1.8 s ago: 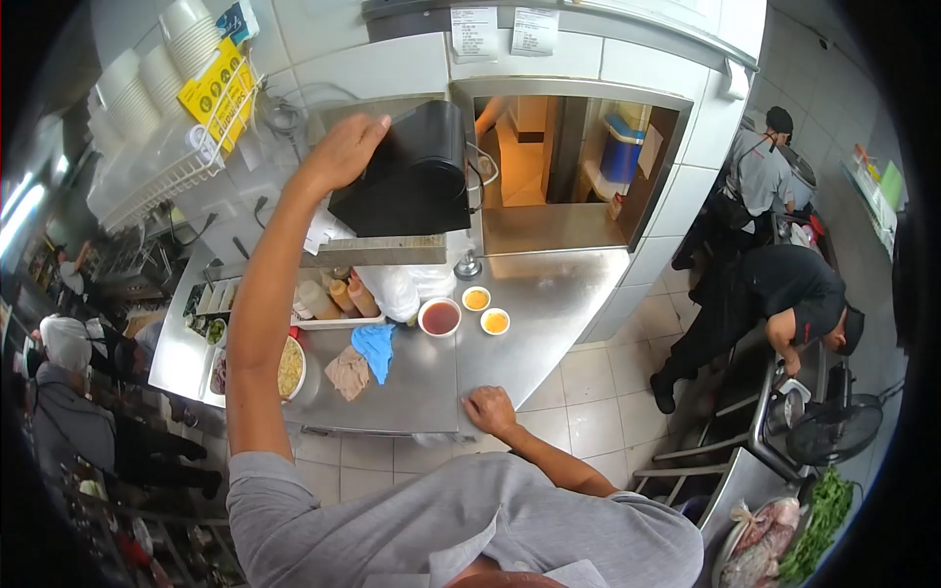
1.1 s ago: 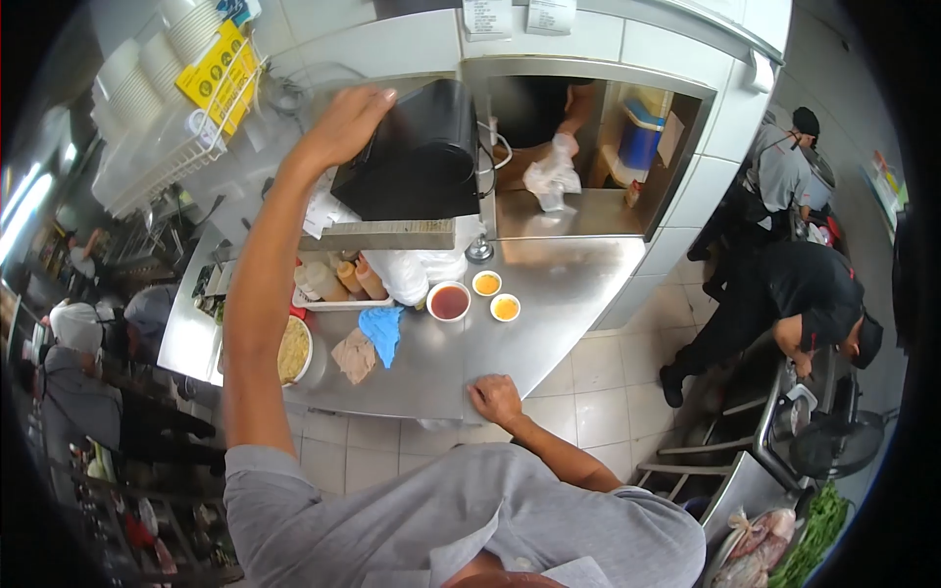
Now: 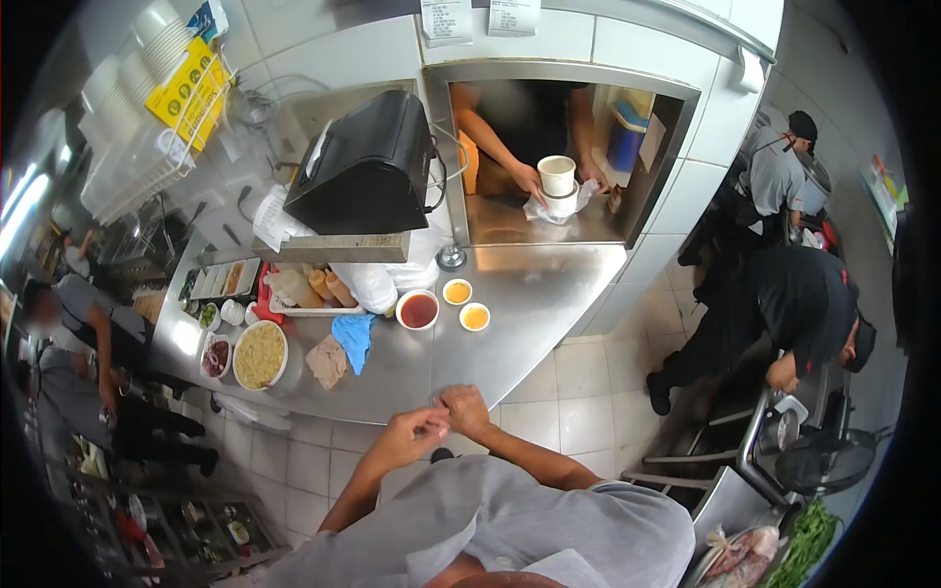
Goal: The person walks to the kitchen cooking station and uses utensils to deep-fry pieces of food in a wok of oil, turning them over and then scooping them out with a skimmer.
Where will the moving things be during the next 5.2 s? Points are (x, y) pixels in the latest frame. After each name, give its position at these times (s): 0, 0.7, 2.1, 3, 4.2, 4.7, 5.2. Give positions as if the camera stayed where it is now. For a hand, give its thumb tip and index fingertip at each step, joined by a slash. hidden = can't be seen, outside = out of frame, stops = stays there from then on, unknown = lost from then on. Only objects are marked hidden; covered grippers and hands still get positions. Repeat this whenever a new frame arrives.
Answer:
left hand: (442, 426)/(445, 409) (458, 443)/(454, 430) (400, 567)/(402, 569) (341, 546)/(340, 542) (289, 564)/(288, 560) outside outside
right hand: (439, 399)/(447, 401) (441, 402)/(450, 403) (428, 399)/(438, 402) (438, 389)/(445, 393) (287, 499)/(289, 488) (315, 520)/(322, 517) (315, 552)/(320, 547)

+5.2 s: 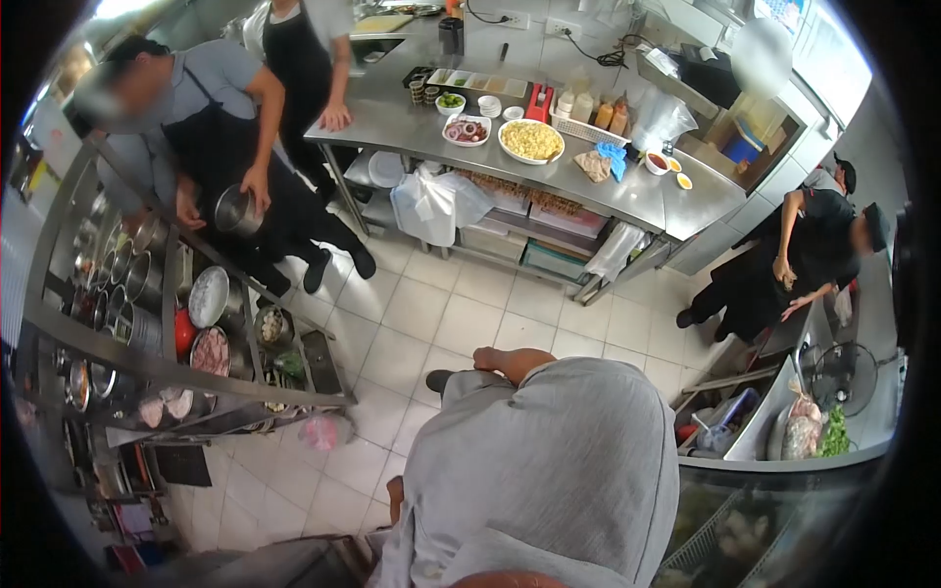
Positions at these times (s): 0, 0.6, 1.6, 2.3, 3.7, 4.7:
long steel ladle with wooden grip: hidden hidden hidden hidden (61, 408) (50, 389)
left hand: (412, 472)/(411, 468) (427, 500)/(427, 499) (295, 547)/(299, 545) (229, 537)/(233, 539) (125, 503)/(127, 503) (77, 404)/(78, 403)
right hand: (479, 368)/(482, 364) (448, 388)/(451, 386) (289, 440)/(286, 437) (238, 460)/(241, 458) (96, 435)/(100, 437) (70, 409)/(70, 409)

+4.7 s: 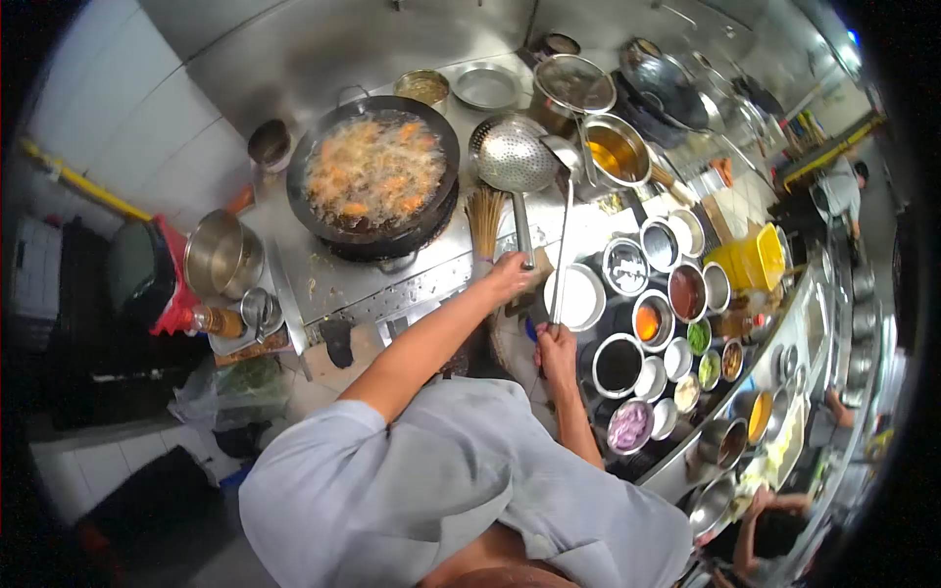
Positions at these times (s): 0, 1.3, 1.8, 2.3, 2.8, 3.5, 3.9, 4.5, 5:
perforated steel skimmer: (516, 159) (237, 203) (242, 262) (239, 262) (241, 270) (249, 275) stops
wire mesh strainer: (575, 84) (575, 84) (475, 73) (417, 105) (415, 122) (418, 154) (413, 159) (400, 174) (418, 149)
long steel ladle with wooden grip: (563, 156) (504, 159) stops
left hand: (525, 251)/(528, 257) (314, 339)/(305, 338) (327, 375)/(321, 373) (326, 377)/(319, 374) (327, 381)/(322, 379) (330, 382)/(324, 379) stops
right hand: (542, 327)/(542, 328) (601, 160)/(584, 161) (546, 191)/(543, 176) (533, 185)/(527, 171) (528, 181)/(520, 173) (539, 195)/(532, 189) (532, 215)/(533, 211) (532, 211)/(526, 204) (551, 207)/(546, 199)

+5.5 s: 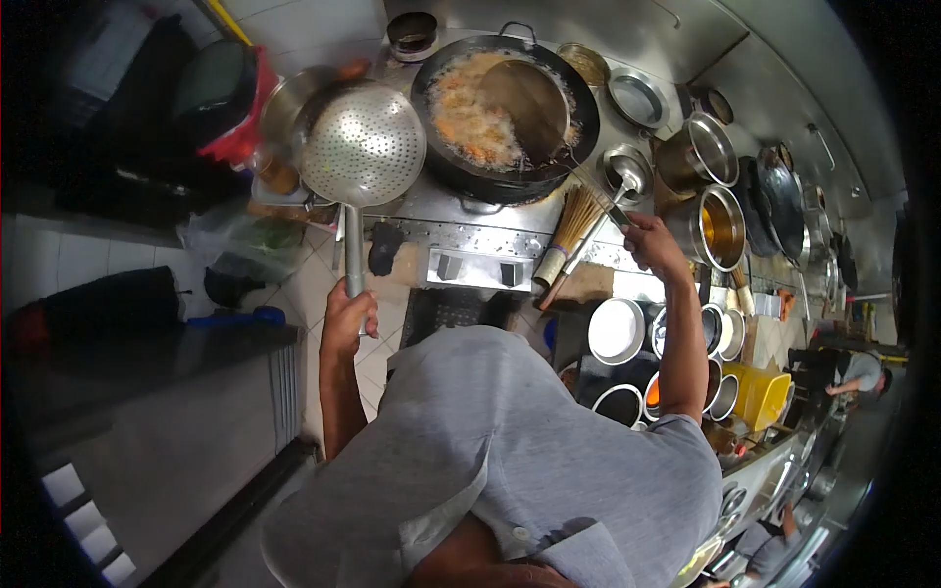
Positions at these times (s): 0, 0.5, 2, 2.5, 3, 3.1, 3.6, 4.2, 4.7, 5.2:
perforated steel skimmer: (363, 146) (366, 145) (365, 168) (369, 159) (352, 172) (352, 175) (364, 169) (362, 169) (353, 173) (334, 180)
wire mesh strainer: (523, 110) (527, 128) (476, 98) (444, 80) (487, 107) (484, 111) (465, 106) (584, 56) (520, 43) (527, 93)
golden fried food piece: hidden hidden (426, 134) (366, 176) (352, 187) (352, 189) (363, 182) (362, 180) (354, 183) (335, 190)
left hand: (372, 291)/(368, 284) (376, 290)/(370, 285) (387, 301)/(386, 294) (388, 290)/(387, 289) (376, 297)/(377, 291) (376, 297)/(376, 292) (384, 289)/(381, 289) (377, 295)/(376, 294) (371, 298)/(369, 298) (359, 302)/(359, 301)
right hand: (626, 223)/(620, 218) (631, 241)/(630, 232) (587, 243)/(577, 231) (579, 235)/(572, 220) (600, 238)/(593, 226) (590, 238)/(583, 225) (562, 251)/(556, 240) (622, 190)/(629, 175) (581, 173)/(586, 158) (576, 207)/(570, 202)

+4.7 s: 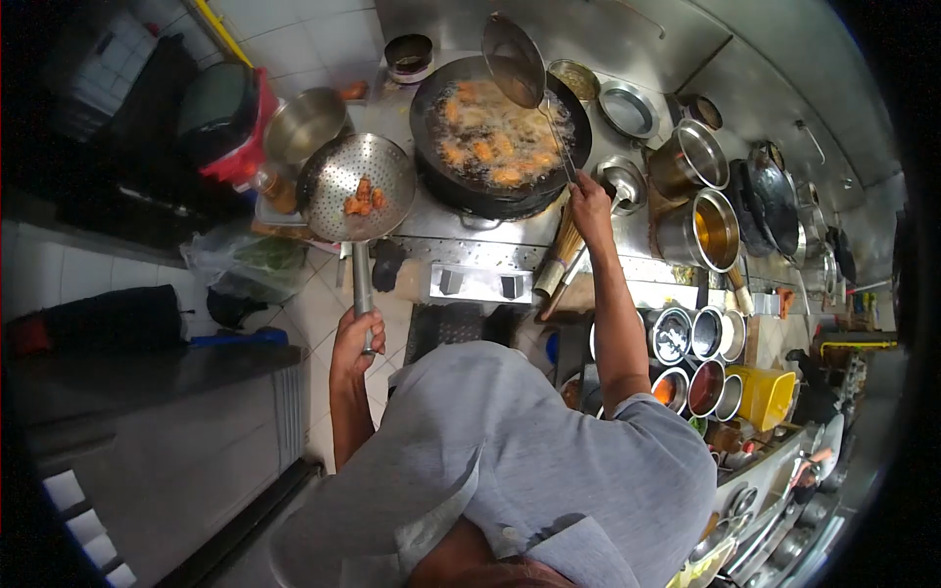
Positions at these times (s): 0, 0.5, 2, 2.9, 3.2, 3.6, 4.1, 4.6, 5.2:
perforated steel skimmer: (357, 188) (339, 196) (354, 156) (348, 160) (348, 167) (351, 172) (350, 173) (354, 175) (363, 175)
wire mesh strainer: (513, 60) (521, 109) (472, 93) (514, 95) (527, 96) (492, 115) (496, 119) (482, 115) (442, 97)
golden fried food piece: (359, 198) (340, 206) (354, 168) hidden hidden hidden hidden hidden hidden
golden fried food piece: hidden hidden hidden hidden hidden hidden hidden (435, 147) (405, 153)
left hand: (376, 309)/(375, 310) (365, 314)/(365, 313) (370, 267)/(366, 265) (363, 271)/(361, 272) (363, 284)/(364, 284) (366, 288)/(367, 288) (367, 287)/(365, 288) (372, 293)/(371, 289) (378, 288)/(377, 287)
right hand: (575, 183)/(580, 168) (572, 215)/(566, 212) (531, 192)/(532, 190) (590, 236)/(585, 224) (595, 233)/(591, 221) (564, 226)/(557, 214) (578, 237)/(570, 229) (578, 239)/(569, 231) (543, 245)/(535, 238)

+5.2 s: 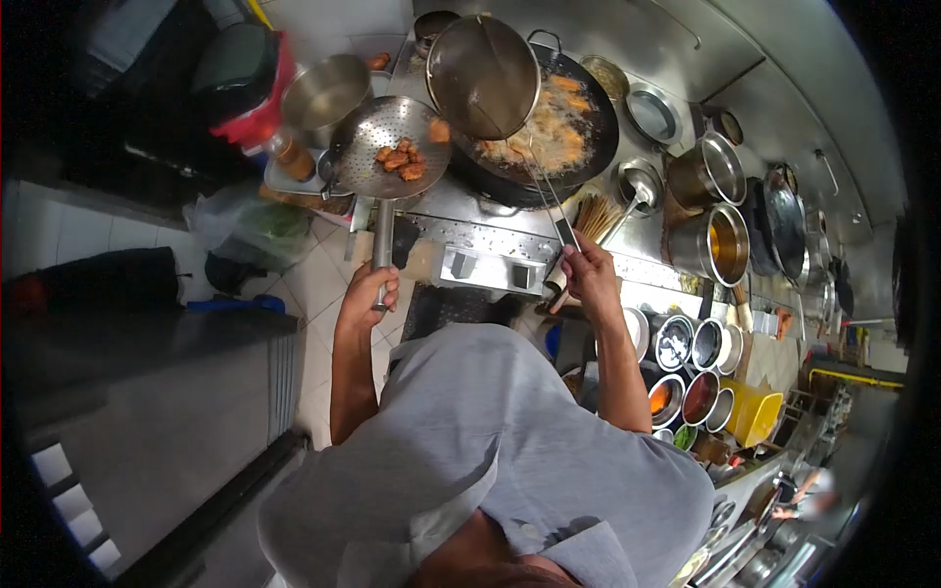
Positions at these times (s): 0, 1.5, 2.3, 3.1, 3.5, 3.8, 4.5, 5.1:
perforated steel skimmer: (390, 148) (380, 152) (371, 154) (380, 155) (370, 160) (369, 161) (385, 150) (391, 145)
wire mesh strainer: (482, 78) (534, 110) (542, 105) (497, 95) (514, 112) (538, 103) (524, 115) (500, 89)
golden fried food piece: (438, 131) (413, 162) (404, 162) (412, 165) (403, 168) (402, 169) (419, 159) (424, 155)
left hand: (394, 266)/(393, 265) (385, 275)/(384, 276) (380, 277)/(379, 277) (386, 278)/(384, 277) (382, 284)/(381, 284) (382, 282)/(379, 282) (390, 271)/(388, 271) (394, 263)/(393, 263)
right hand: (569, 240)/(561, 232) (625, 231)/(616, 223) (628, 229)/(619, 224) (631, 208)/(629, 190) (650, 210)/(645, 198) (621, 214)/(617, 205) (629, 232)/(619, 225) (613, 197)/(605, 194)

